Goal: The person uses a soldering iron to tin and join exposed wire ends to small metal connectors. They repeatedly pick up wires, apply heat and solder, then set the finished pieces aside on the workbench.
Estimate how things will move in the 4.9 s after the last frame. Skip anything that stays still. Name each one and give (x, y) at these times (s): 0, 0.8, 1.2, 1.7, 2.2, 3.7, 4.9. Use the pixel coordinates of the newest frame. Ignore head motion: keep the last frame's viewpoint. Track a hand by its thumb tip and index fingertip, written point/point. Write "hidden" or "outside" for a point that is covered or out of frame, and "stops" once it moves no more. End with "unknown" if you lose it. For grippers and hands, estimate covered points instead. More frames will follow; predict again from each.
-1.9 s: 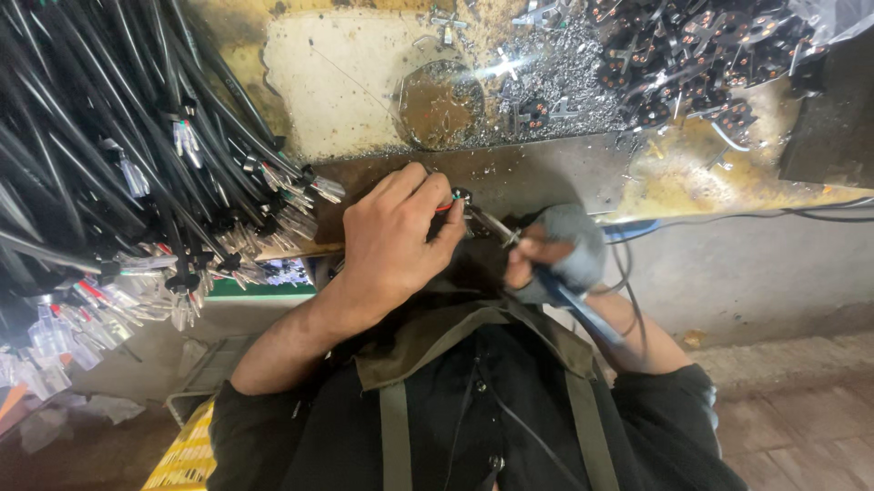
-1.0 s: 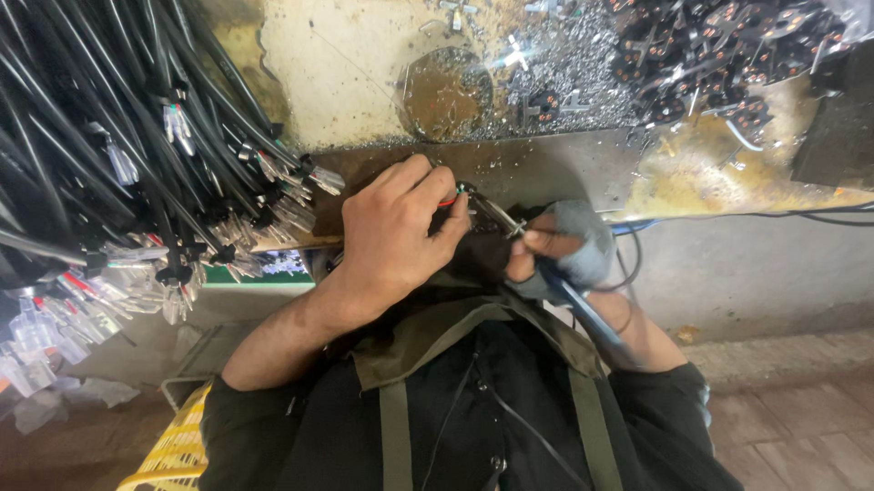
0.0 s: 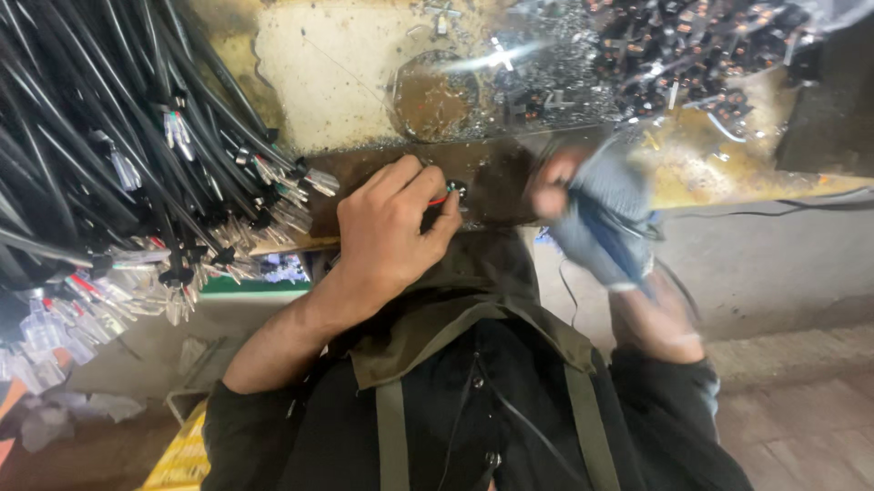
blue-handled soldering iron: (590, 215) (560, 194) (535, 217) (530, 216) (532, 203) (576, 207) (547, 207)
black cable with red and green wires: (437, 200) (436, 202) (435, 198) (445, 191) (400, 230) hidden hidden
black cable with red and green wires: hidden hidden hidden hidden hidden (446, 229) (433, 193)
left hand: (450, 195)/(431, 192) (452, 195)/(433, 197) (453, 191)/(433, 195) (459, 187)/(442, 191) (370, 270)/(359, 248) (432, 253)/(420, 265) (458, 193)/(444, 181)
right hand: (520, 194)/(530, 168) (491, 157)/(524, 144) (475, 186)/(524, 170) (477, 175)/(521, 175) (480, 172)/(527, 160) (497, 183)/(527, 161) (479, 175)/(480, 178)

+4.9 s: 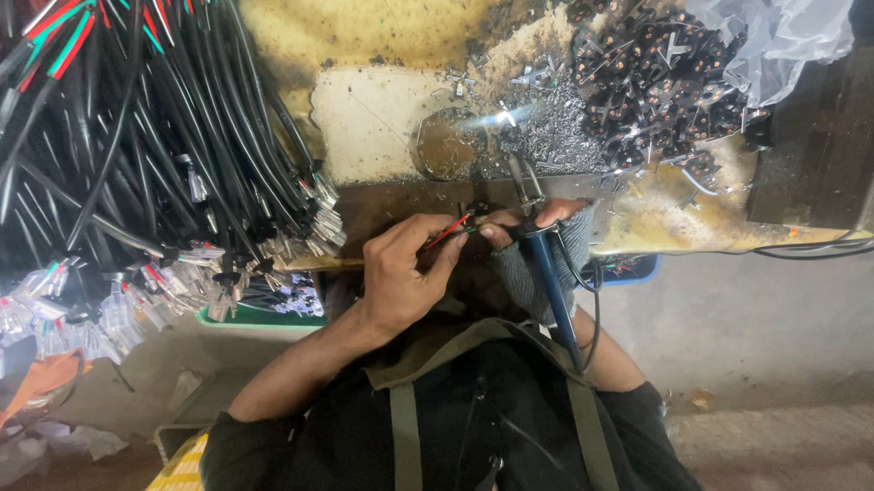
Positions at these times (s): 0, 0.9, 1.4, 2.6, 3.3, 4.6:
blue-handled soldering iron: (542, 256) (523, 266) (564, 295) (553, 298) (554, 304) (546, 294)
black cable with red and green wires: (440, 237) (419, 195) (454, 228) (464, 228) (471, 230) (474, 228)
left hand: (462, 237)/(450, 226) (440, 194)/(425, 191) (471, 231)/(459, 226) (475, 229)/(464, 224) (479, 234)/(462, 229) (482, 232)/(465, 230)
right hand: (482, 225)/(483, 228) (472, 238)/(507, 220) (529, 253)/(538, 248) (526, 266)/(537, 263) (535, 270)/(544, 273) (510, 282)/(519, 266)

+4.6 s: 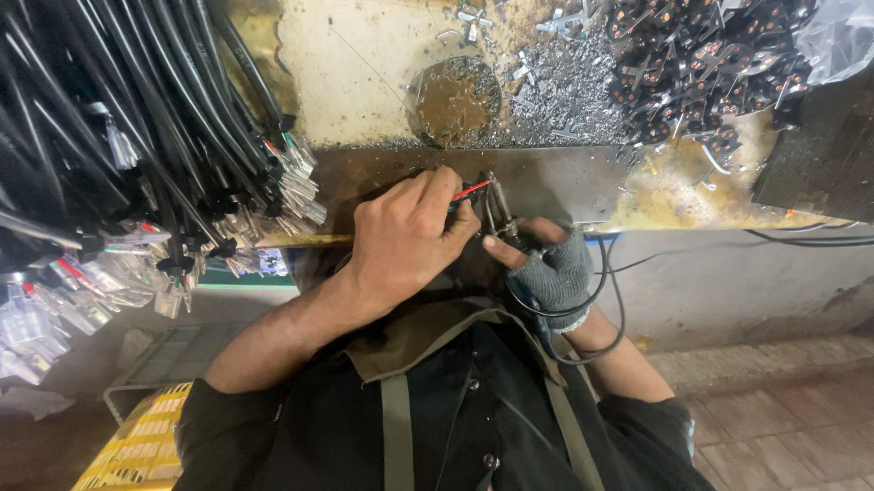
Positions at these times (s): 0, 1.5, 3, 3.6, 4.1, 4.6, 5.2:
blue-handled soldering iron: (526, 266) (535, 235) (493, 250) (498, 253) (501, 292) (509, 289) (522, 286)
black cable with red and green wires: (457, 198) (461, 192) (440, 207) (430, 202) (424, 216) stops
small black connector with metal tab: (470, 192) (479, 184) (456, 194) stops
left hand: (465, 202)/(448, 199) (456, 200)/(455, 183) (437, 216)/(436, 203) (435, 213)/(422, 210) (443, 208)/(427, 214) stops
right hand: (489, 252)/(499, 236) (474, 195)/(514, 187) (496, 197)/(482, 209) (519, 186)/(483, 212) (479, 258)/(477, 275) (479, 250)/(496, 238) (507, 237)/(507, 241)

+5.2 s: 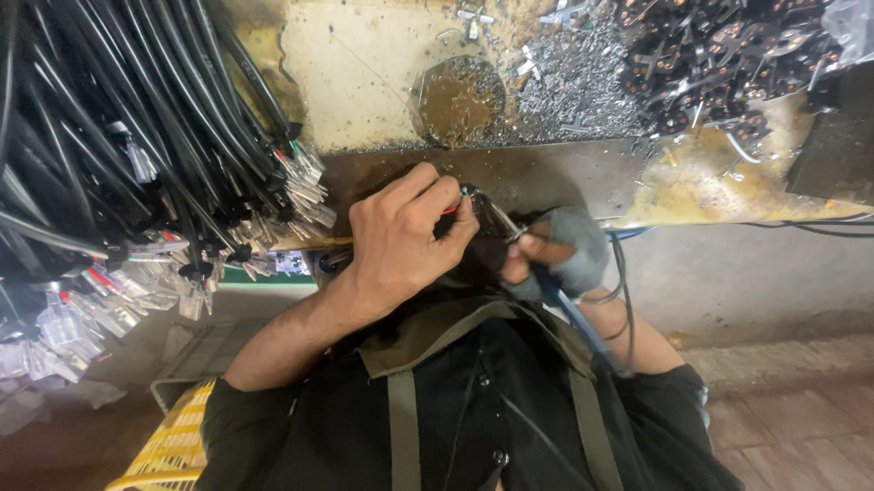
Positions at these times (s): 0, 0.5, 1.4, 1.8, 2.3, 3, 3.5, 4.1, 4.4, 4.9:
blue-handled soldering iron: (548, 281) (561, 280) (564, 281) (613, 223) (565, 228) (545, 247) (546, 234) (535, 213) (529, 216) (548, 231)
small black connector with metal tab: hidden hidden hidden hidden hidden (589, 159) (516, 192) (496, 175) (490, 171) (484, 185)
left hand: (469, 200)/(448, 209) (468, 203)/(448, 211) (466, 201)/(446, 209) (466, 193)/(445, 200) (466, 197)/(446, 203) (467, 196)/(449, 200) (468, 197)/(450, 203) (365, 145)/(327, 116) (238, 86)/(203, 78) outside
right hand: (532, 230)/(532, 235) (519, 240)/(537, 251) (528, 232)/(535, 241) (548, 178)/(564, 157) (569, 172)/(572, 177) (552, 182)/(550, 160) (488, 186)/(538, 174) (482, 173)/(529, 157) (479, 179)/(521, 162) (495, 192)/(526, 172)

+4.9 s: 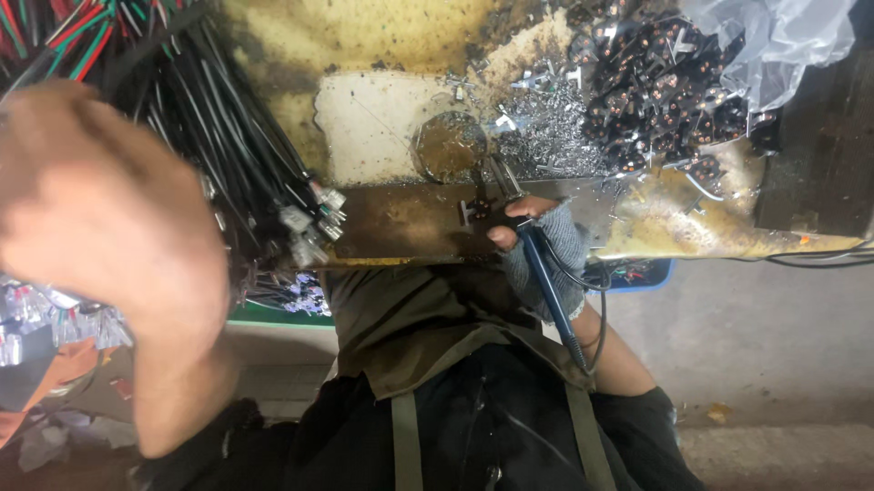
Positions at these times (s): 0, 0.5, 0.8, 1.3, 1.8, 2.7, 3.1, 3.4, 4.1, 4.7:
blue-handled soldering iron: (538, 265) (575, 260) (560, 264) (568, 264) (559, 272) (554, 297) (546, 306) (556, 307) (542, 319) (570, 310)
black cable with red and green wires: (137, 57) (482, 265) (476, 262) (490, 257) (417, 205) (436, 243) (444, 238) (449, 236) stops
left hand: (116, 152)/(100, 130) (451, 300)/(446, 276) (475, 275)/(460, 276) (482, 257)/(477, 253) (437, 202)/(425, 201) (462, 241)/(452, 232) (466, 234)/(454, 226) stops
right hand: (490, 230)/(517, 214) (523, 225)/(574, 205) (502, 239)/(544, 217) (499, 239)/(520, 226) (493, 238)/(540, 222) (513, 263)/(539, 251) (519, 272)/(531, 270) (524, 271)/(537, 274) (531, 279)/(541, 274) (539, 272)/(559, 270)

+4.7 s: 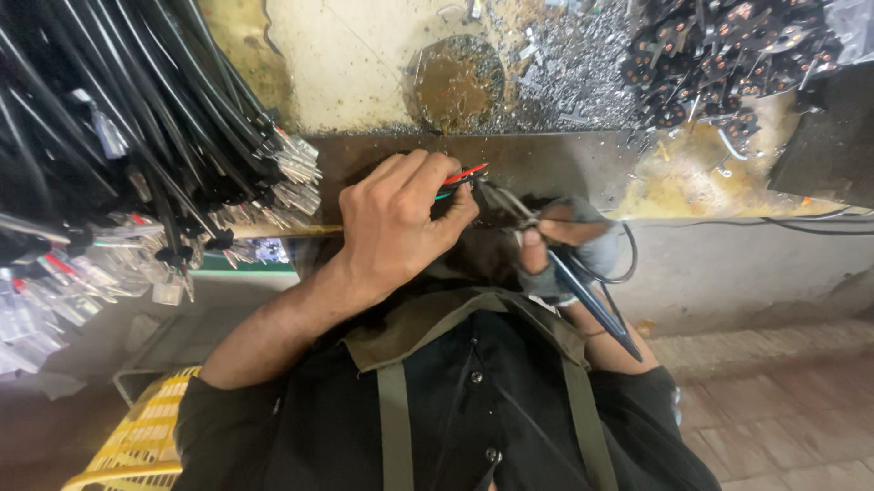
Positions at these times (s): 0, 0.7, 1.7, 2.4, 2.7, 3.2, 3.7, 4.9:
blue-handled soldering iron: (561, 266) (540, 226) (531, 235) (500, 239) (507, 238) (547, 268) (540, 270) (557, 273)
black cable with red and green wires: (445, 188) (438, 188) (397, 163) (451, 198) (410, 213) (424, 206) (429, 204) (431, 204)
small black connector with metal tab: (472, 179) (466, 186) (454, 161) (467, 184) stops
left hand: (463, 184)/(450, 175) (454, 192)/(445, 174) (424, 139)/(410, 154) (454, 202)/(452, 193) (447, 215)/(438, 214) (455, 198)/(432, 205) stops
right hand: (530, 224)/(552, 223) (476, 186)/(491, 179) (468, 190)/(475, 192) (454, 223)/(481, 219) (514, 179)/(490, 205) (496, 226)/(513, 229) (506, 232)/(518, 242) (512, 234)/(518, 237)

